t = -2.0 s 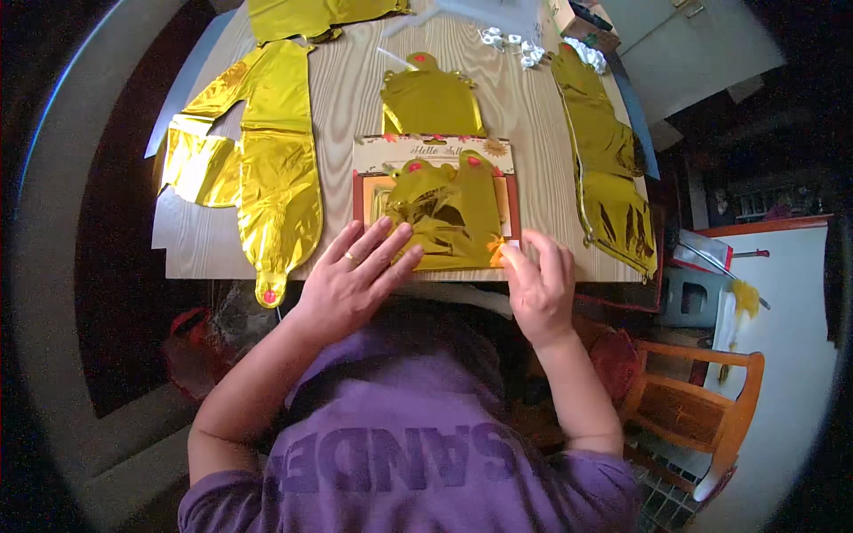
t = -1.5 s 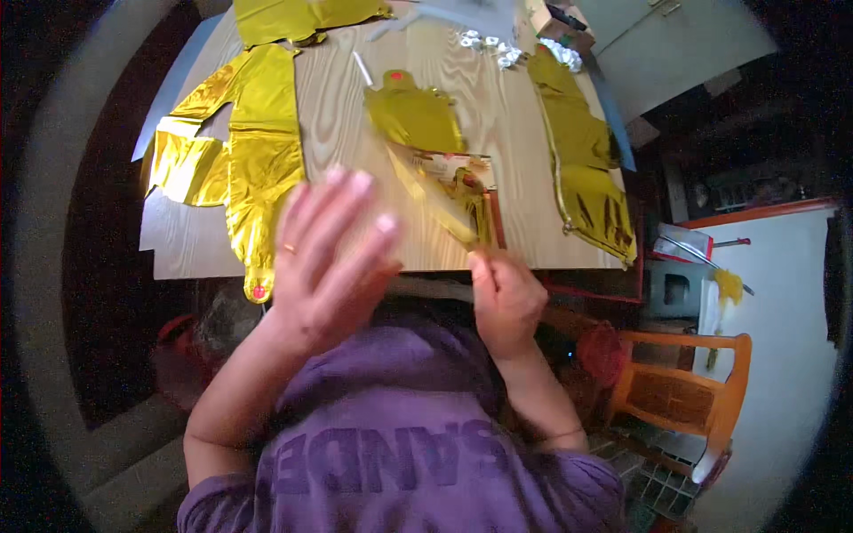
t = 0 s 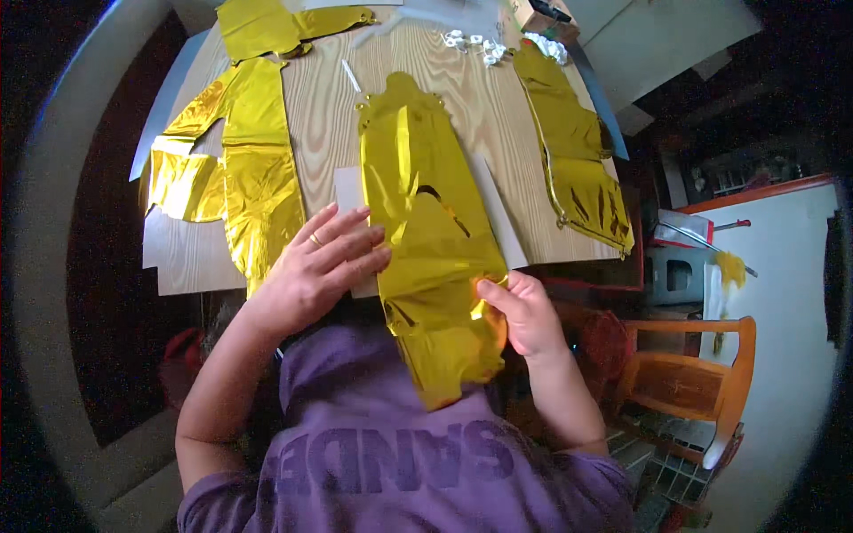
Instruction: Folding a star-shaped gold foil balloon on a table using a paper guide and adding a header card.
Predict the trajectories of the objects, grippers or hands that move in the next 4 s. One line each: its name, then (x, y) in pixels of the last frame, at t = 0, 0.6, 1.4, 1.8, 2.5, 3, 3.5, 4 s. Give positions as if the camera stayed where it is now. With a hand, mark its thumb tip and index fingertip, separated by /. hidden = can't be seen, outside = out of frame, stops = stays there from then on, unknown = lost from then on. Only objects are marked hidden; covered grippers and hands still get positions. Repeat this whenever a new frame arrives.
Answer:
gold foil balloon: (433, 233) (417, 238) (415, 219) (417, 213) (407, 214) (405, 207) (401, 201) (403, 192)
FALL header card with gray back: (493, 213) (342, 193) (347, 191) (347, 188) (338, 195) stops
left hand: (353, 271)/(383, 247) (373, 293)/(384, 248) (373, 278)/(385, 247) (375, 279)/(383, 242) (365, 300)/(374, 249) (362, 289)/(376, 254) (356, 281)/(373, 249) (364, 284)/(366, 241)
right hand: (483, 285)/(473, 289) (457, 280)/(448, 278) (460, 276)/(454, 276) (460, 275)/(454, 281) (455, 290)/(450, 289) (452, 283)/(453, 291) (448, 275)/(443, 248) (445, 274)/(439, 248)

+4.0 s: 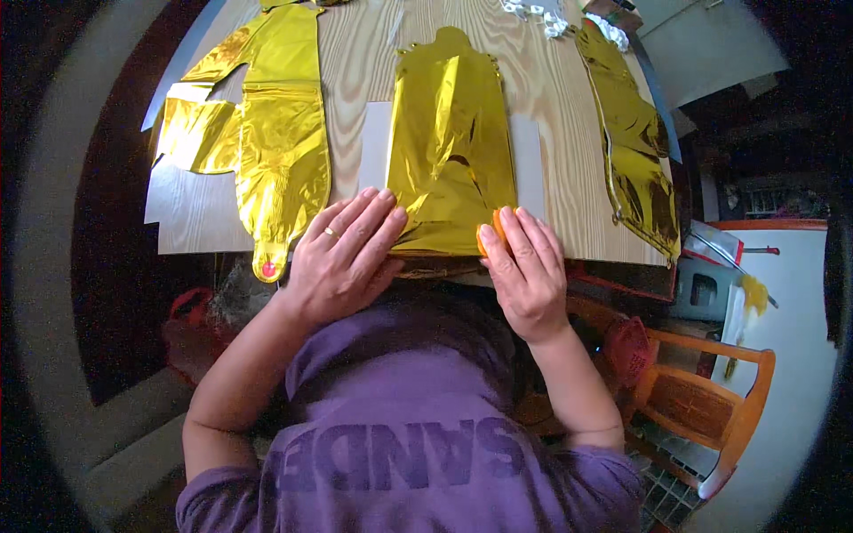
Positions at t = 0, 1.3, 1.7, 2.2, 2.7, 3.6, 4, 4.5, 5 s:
gold foil balloon: (450, 157) (459, 170) (507, 58) (484, 138) (493, 130) (483, 148) (491, 131) (483, 158) (472, 155)
FALL header card with gray back: (376, 149) (535, 201) (543, 183) (552, 164) (552, 188) (552, 188) (552, 188) (549, 220) (534, 203)
left hand: (392, 259)/(401, 209) (379, 260)/(395, 232) (369, 146)/(424, 113) (404, 232)/(429, 201) (456, 241)/(492, 190) (509, 97)/(528, 56) (473, 265)/(496, 193) (439, 269)/(479, 225) (431, 267)/(465, 228)
right hand: (487, 258)/(485, 227) (512, 272)/(507, 249) (577, 176)/(574, 148) (520, 264)/(525, 219) (437, 275)/(419, 221) (444, 279)/(420, 221) (565, 146)/(573, 123) (551, 166)/(549, 166) (554, 133)/(559, 136)

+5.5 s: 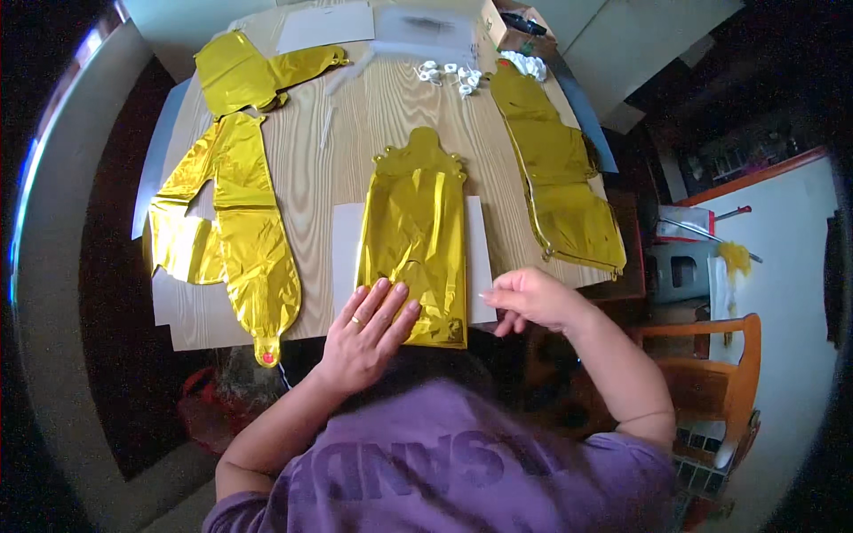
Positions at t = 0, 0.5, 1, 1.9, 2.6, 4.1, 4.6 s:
gold foil balloon: (416, 240) (373, 212) (408, 226) (400, 223) (404, 224) (393, 219) (401, 237)
FALL header card with gray back: (480, 260) (484, 203) (475, 256) (476, 234) (475, 237) (465, 235) (467, 245)
left hand: (396, 333)/(413, 302) (354, 298)/(354, 263) (413, 335)/(419, 282) (395, 308)/(370, 231) (393, 316)/(386, 258) (379, 332)/(380, 295) (356, 332)/(363, 296)
right hand: (480, 298)/(491, 313) (531, 240)/(526, 247) (497, 294)/(514, 291) (456, 295)/(452, 276) (483, 284)/(488, 294) (460, 311)/(465, 279) (469, 322)/(459, 307)

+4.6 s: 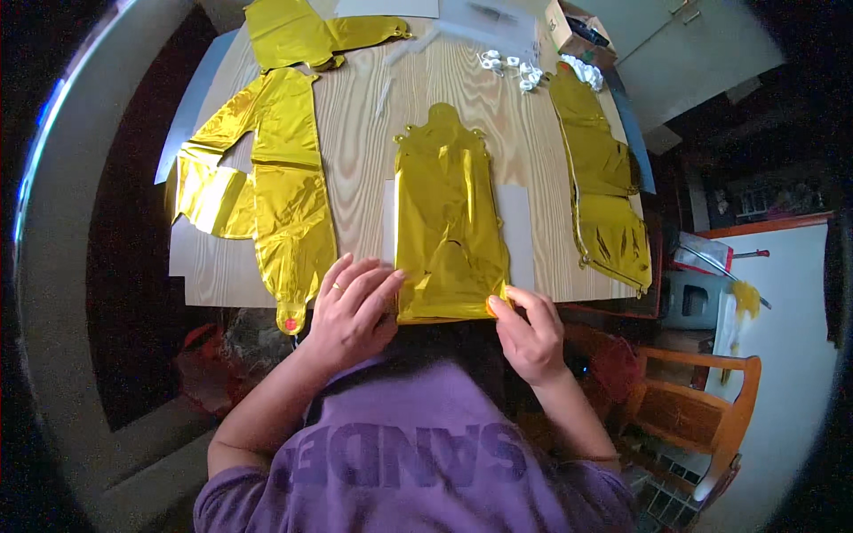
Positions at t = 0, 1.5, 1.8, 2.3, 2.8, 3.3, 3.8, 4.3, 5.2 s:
gold foil balloon: (448, 220) (464, 242) (456, 249) (458, 246) (455, 220) (459, 217) (458, 211) stops
FALL header card with gray back: (517, 240) (400, 220) (520, 255) (523, 255) (522, 258) (524, 270) stops
left hand: (386, 309)/(401, 273) (412, 312)/(417, 266) (420, 310)/(428, 270) (427, 322)/(433, 265) (399, 309)/(423, 277) (427, 314)/(437, 248) (433, 316)/(441, 250) stops
right hand: (500, 316)/(494, 300) (501, 304)/(513, 264) (492, 314)/(504, 280) (483, 316)/(486, 284) (488, 304)/(478, 284) (524, 260)/(525, 243) (491, 183)/(496, 189) (493, 216)/(497, 228) (504, 269)/(507, 269)

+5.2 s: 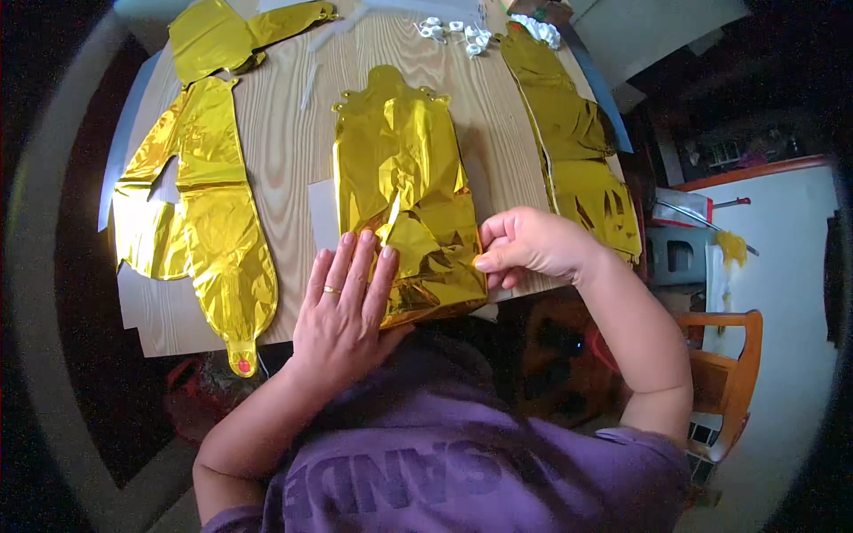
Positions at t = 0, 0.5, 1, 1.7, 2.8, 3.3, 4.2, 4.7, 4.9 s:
gold foil balloon: (403, 203) (397, 202) (388, 201) (383, 165) (385, 213) (390, 208) (413, 212) stops
FALL header card with gray back: (323, 213) (323, 213) (323, 213) (323, 213) (323, 213) (474, 206) (489, 222) stops
left hand: (404, 328)/(389, 248) (410, 327)/(383, 246) (415, 335)/(377, 248) (433, 260)/(448, 206) (390, 138)/(405, 92) (370, 331)/(370, 287) (371, 333)/(377, 292) (364, 327)/(374, 296) (365, 325)/(376, 295)
right hand: (474, 263)/(478, 261) (468, 255)/(471, 238) (457, 295)/(463, 268) (433, 327)/(445, 277) (430, 334)/(444, 274) (460, 309)/(452, 271) (475, 308)/(465, 285) (481, 305)/(465, 285) (482, 301)/(472, 281)

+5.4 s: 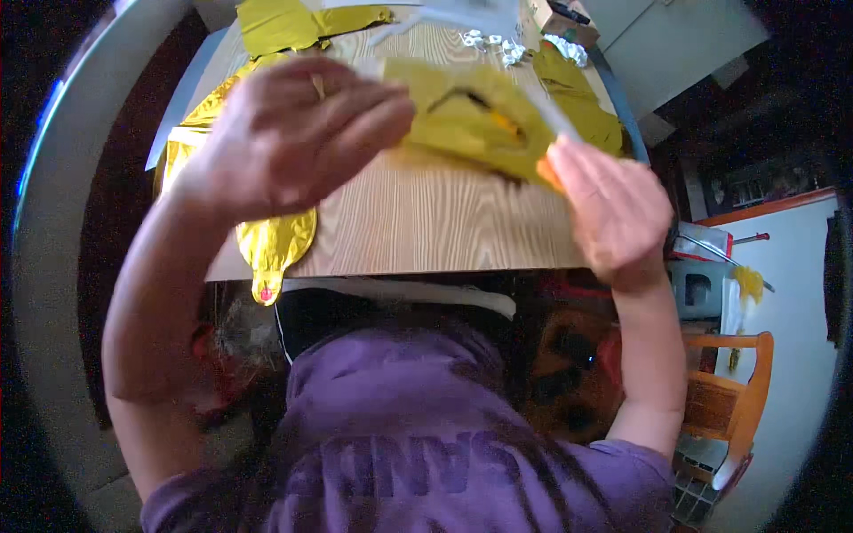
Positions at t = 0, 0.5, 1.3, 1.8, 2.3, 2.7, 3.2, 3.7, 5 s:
gold foil balloon: (464, 123) (447, 161) (450, 159) (445, 176) (449, 157) (451, 131) (439, 155) (439, 176) (440, 160)
FALL header card with gray back: (546, 109) (514, 172) (522, 176) (522, 176) (522, 176) (522, 176) (522, 176) (511, 210) (371, 196)
left hand: (373, 141)/(397, 108) (379, 248)/(402, 215) (421, 273)/(445, 227) (469, 143)/(490, 103) (410, 294)/(442, 212) (473, 255)/(485, 166) (467, 289)/(480, 211) (415, 286)/(440, 243) (447, 294)/(446, 215)
right hand: (560, 184)/(556, 151) (510, 253)/(506, 220) (472, 284)/(455, 234) (472, 287)/(453, 237) (484, 285)/(459, 235) (482, 286)/(460, 237) (506, 156)/(507, 131) (510, 180)/(528, 177) (486, 251)/(504, 200)

